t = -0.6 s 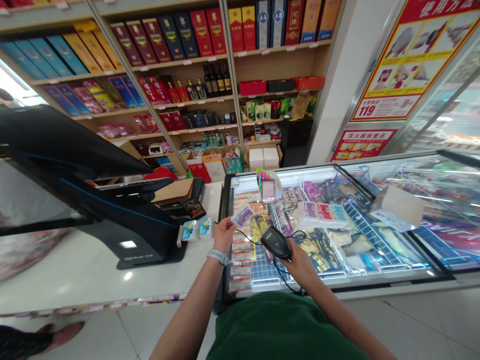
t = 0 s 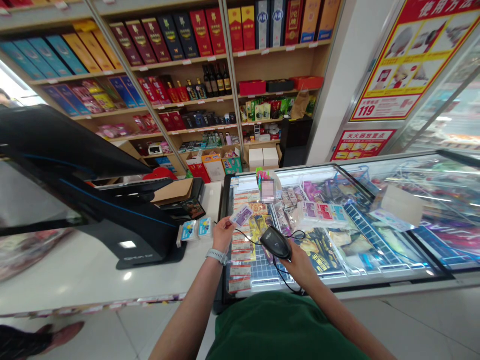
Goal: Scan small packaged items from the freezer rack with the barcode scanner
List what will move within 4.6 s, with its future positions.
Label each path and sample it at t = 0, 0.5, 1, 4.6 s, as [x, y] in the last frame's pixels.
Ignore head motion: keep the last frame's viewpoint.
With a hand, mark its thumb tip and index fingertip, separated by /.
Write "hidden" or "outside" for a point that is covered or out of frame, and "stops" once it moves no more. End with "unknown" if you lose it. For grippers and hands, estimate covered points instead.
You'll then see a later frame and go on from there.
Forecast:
small clear box with purple label: [242, 215] [242, 215] [242, 216] [286, 226]
left hand: [238, 224]/[234, 218] [238, 224]/[234, 217] [239, 224]/[235, 218] [179, 245]/[170, 234]

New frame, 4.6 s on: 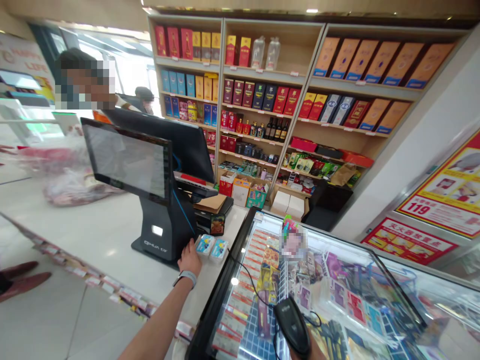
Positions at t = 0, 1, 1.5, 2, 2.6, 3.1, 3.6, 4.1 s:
small clear box with red label: hidden [195, 267] [237, 261] [242, 260] [245, 267] [253, 273] [255, 277] [257, 275]
left hand: [195, 255]/[193, 240] [194, 273]/[192, 274] [238, 272]/[235, 266] [243, 273]/[241, 264] [238, 266]/[242, 267] [255, 282]/[253, 272] [254, 282]/[250, 278] [256, 290]/[252, 274]

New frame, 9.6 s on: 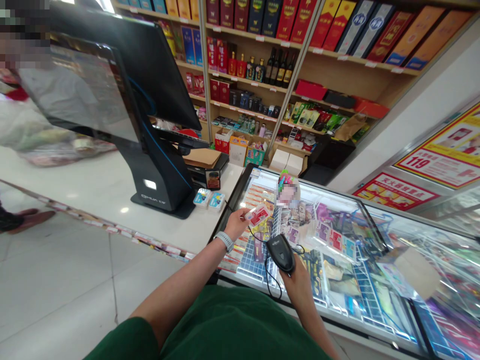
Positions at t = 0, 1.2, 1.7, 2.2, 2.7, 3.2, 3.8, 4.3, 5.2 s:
black barcode scanner: [281, 253] [288, 259] [295, 264] [297, 263] [294, 263] [293, 265] [292, 265] [290, 263] [286, 254]
small clear box with red label: [257, 215] [268, 231] [282, 232] [290, 233] [294, 230] stops
left hand: [252, 223]/[253, 215] [267, 237]/[264, 233] [280, 230]/[280, 233] [289, 229]/[288, 229] [293, 232]/[294, 233] unknown
right hand: [284, 267]/[284, 253] [292, 275]/[292, 263] [297, 279]/[298, 265] [300, 280]/[300, 264] [299, 279]/[297, 266] [298, 282]/[296, 267] [297, 283]/[295, 270] [294, 280]/[293, 267] [289, 269]/[288, 259]

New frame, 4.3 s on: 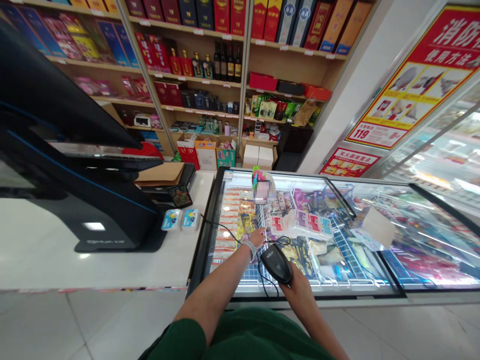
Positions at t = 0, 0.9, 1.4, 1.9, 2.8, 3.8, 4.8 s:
black barcode scanner: [277, 264] [271, 256] [269, 254] [267, 254] [269, 254] [268, 270] [267, 271]
small clear box with blue label: [171, 219] [171, 219] [171, 219] [172, 220] [173, 220] [192, 246] [218, 244]
left hand: [270, 233]/[268, 231] [218, 236]/[222, 233] [186, 240]/[190, 232] [177, 236]/[175, 219] [175, 232]/[177, 223] [192, 254]/[186, 247] [217, 251]/[217, 237]
right hand: [284, 280]/[280, 267] [277, 271]/[274, 259] [275, 268]/[272, 261] [274, 269]/[271, 259] [277, 269]/[273, 258] [275, 285]/[272, 269] [273, 293]/[270, 274]

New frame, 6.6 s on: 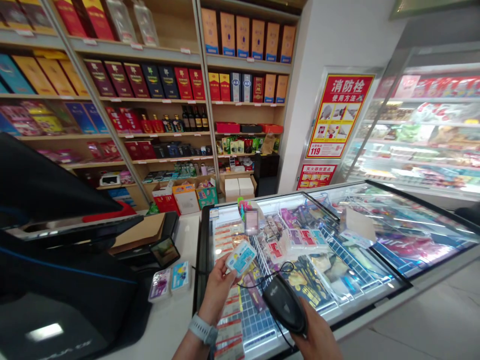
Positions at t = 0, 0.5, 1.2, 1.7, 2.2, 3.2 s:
right hand: [296, 328]/[286, 303] [296, 328]/[286, 303] [299, 329]/[289, 306] [300, 330]/[290, 308] [298, 332]/[291, 312] [296, 331]/[290, 314]

